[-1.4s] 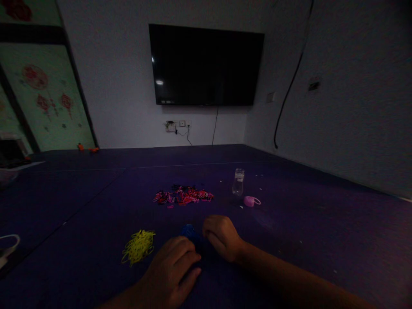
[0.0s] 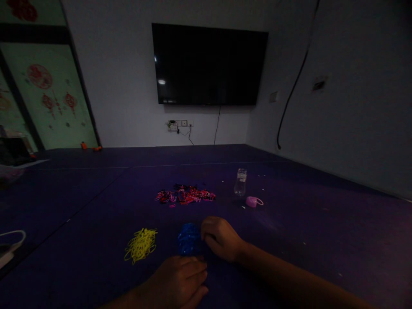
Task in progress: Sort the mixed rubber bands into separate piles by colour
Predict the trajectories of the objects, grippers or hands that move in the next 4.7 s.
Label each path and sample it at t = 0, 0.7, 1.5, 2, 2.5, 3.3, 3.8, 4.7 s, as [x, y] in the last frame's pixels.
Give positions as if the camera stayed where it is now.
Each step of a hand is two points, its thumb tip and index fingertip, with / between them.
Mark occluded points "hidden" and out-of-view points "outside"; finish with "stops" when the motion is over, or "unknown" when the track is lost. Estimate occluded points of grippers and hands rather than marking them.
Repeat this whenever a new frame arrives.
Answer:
left hand: [207, 290]/[213, 279] [208, 295]/[221, 272] [204, 275]/[213, 265] [201, 272]/[195, 280] [210, 296]/[210, 282] [189, 275]/[187, 290] [185, 272]/[186, 280] [198, 276]/[199, 275]
right hand: [206, 237]/[203, 245] [202, 233]/[193, 218] [202, 237]/[189, 223] [203, 246]/[190, 236] [203, 249]/[202, 252] [200, 276]/[206, 273] [203, 267]/[204, 266] [204, 260]/[206, 261]

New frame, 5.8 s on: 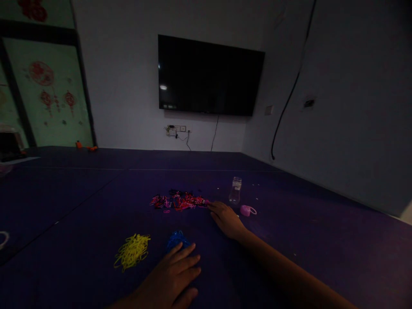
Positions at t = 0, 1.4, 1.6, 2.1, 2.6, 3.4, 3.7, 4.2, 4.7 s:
left hand: [191, 293]/[203, 274] [194, 298]/[205, 276] stops
right hand: [212, 214]/[206, 208] [206, 210]/[201, 200] [201, 202]/[197, 200] [201, 202]/[197, 202] [193, 206]/[188, 203] [187, 211]/[181, 207] [187, 211]/[181, 208] [187, 210]/[183, 212] [199, 196]/[191, 201]

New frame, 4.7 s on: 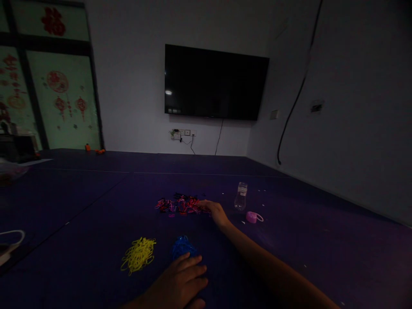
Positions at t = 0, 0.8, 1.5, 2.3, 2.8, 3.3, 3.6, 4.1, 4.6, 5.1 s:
small bunch of red rubber bands: hidden [205, 202] [211, 218] [216, 241] stops
left hand: outside/[210, 285] outside/[209, 286] outside/[210, 287] outside/[211, 286] outside/[212, 287] outside/[211, 286] [204, 308]/[209, 286] outside/[208, 286] outside/[208, 285] [201, 296]/[207, 285]
right hand: [204, 200]/[196, 206] [209, 197]/[204, 203] [214, 209]/[210, 223] [220, 248]/[213, 251] [220, 245]/[212, 246] [215, 236]/[207, 232] [210, 203]/[203, 206] [201, 207]/[199, 214] [204, 202]/[200, 206] [210, 205]/[204, 203]

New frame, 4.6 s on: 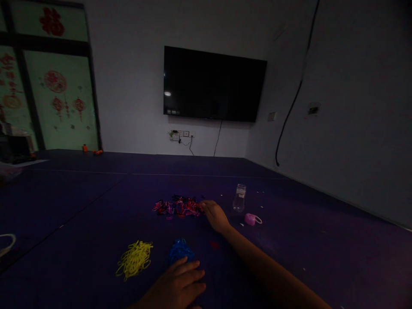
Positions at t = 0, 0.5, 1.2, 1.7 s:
left hand: outside/[206, 289] [198, 301]/[205, 290] outside/[207, 289] outside/[207, 290]
right hand: [202, 203]/[198, 208] [208, 207]/[202, 205] [198, 215]/[186, 211] [201, 212]/[192, 205]

